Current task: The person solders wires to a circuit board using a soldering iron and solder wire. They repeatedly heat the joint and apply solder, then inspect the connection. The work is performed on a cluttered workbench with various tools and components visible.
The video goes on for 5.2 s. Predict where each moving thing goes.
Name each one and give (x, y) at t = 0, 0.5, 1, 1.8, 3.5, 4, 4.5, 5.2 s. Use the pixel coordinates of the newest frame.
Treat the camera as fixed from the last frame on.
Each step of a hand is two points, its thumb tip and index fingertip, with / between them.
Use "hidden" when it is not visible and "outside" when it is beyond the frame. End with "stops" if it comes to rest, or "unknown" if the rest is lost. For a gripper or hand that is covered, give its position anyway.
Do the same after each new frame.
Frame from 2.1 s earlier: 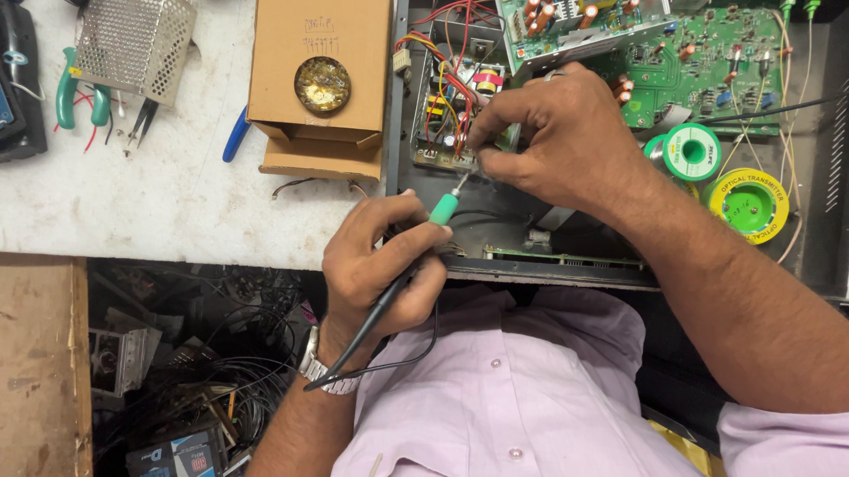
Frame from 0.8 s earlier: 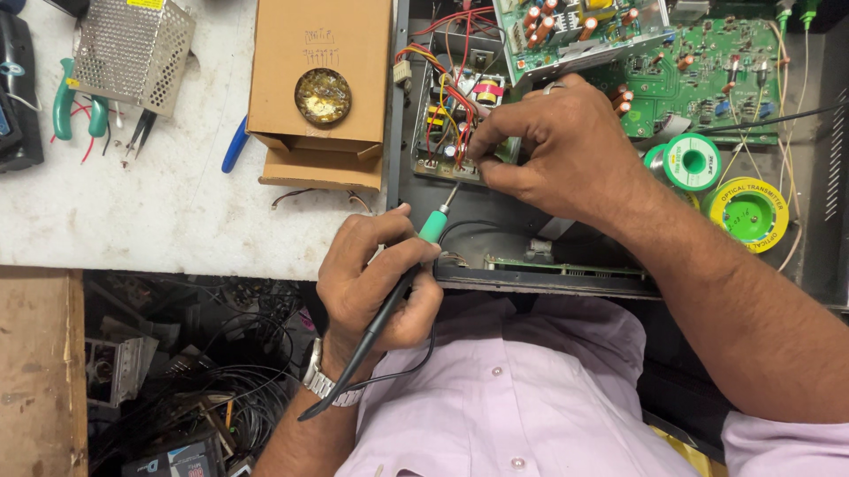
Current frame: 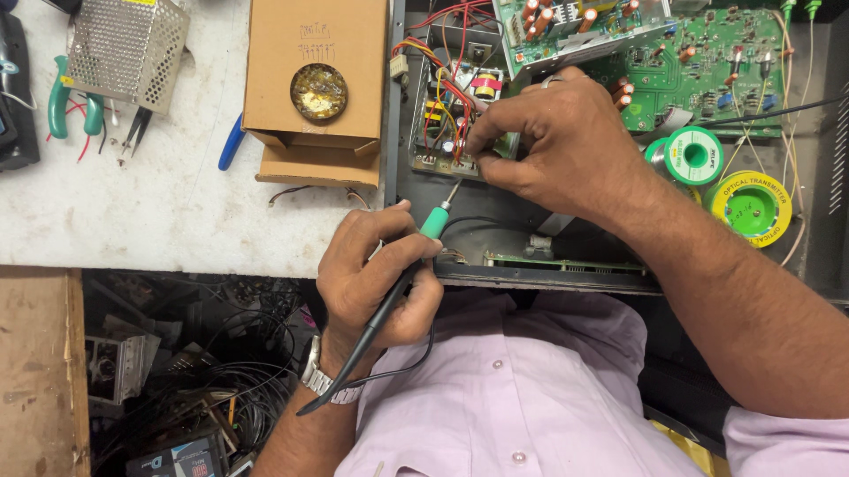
soldering iron with green grip: (427, 233) (427, 234) (428, 233) (445, 261) hidden hidden hidden hidden
power supply circuit board on metal plate: (578, 29) (578, 29) (578, 29) (549, 17) outside outside outside outside
green solder wire spool: (688, 156) (688, 156) (688, 156) (688, 156) (688, 156) (688, 156) (688, 156) (702, 333)
left hand: (415, 270)/(428, 241) (416, 268)/(429, 240) (416, 268)/(429, 240) (442, 301)/(449, 282) unknown
right hand: (482, 163)/(479, 149) (482, 163)/(478, 148) (481, 160)/(479, 146) (585, 104)/outside outside outside outside outside

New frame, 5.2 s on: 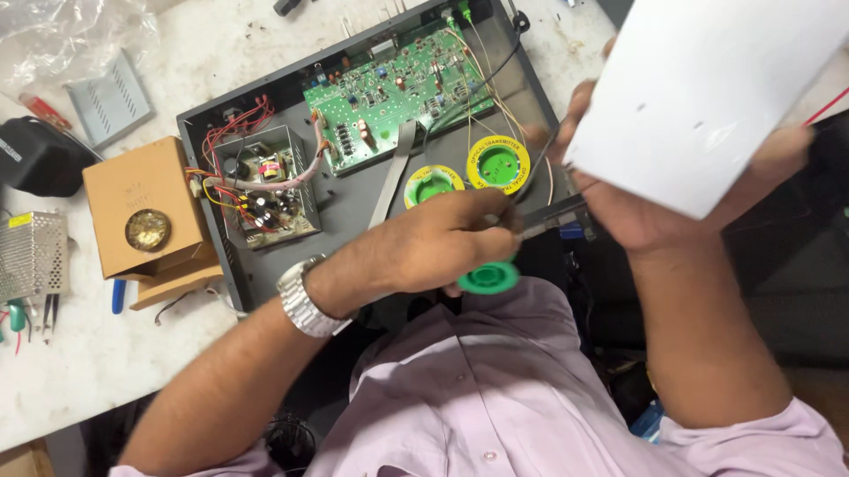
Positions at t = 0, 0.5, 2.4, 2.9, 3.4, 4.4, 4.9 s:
power supply circuit board on metal plate: (710, 93) hidden hidden hidden (297, 27) (47, 83) hidden
green solder wire spool: (487, 276) hidden (328, 231) (322, 228) (274, 208) hidden hidden
left hand: (515, 239)/(514, 232) outside (309, 248)/(302, 192) (310, 242)/(305, 182) (218, 150)/(246, 183) unknown
right hand: (822, 126)/(657, 81) (789, 125)/outside unknown

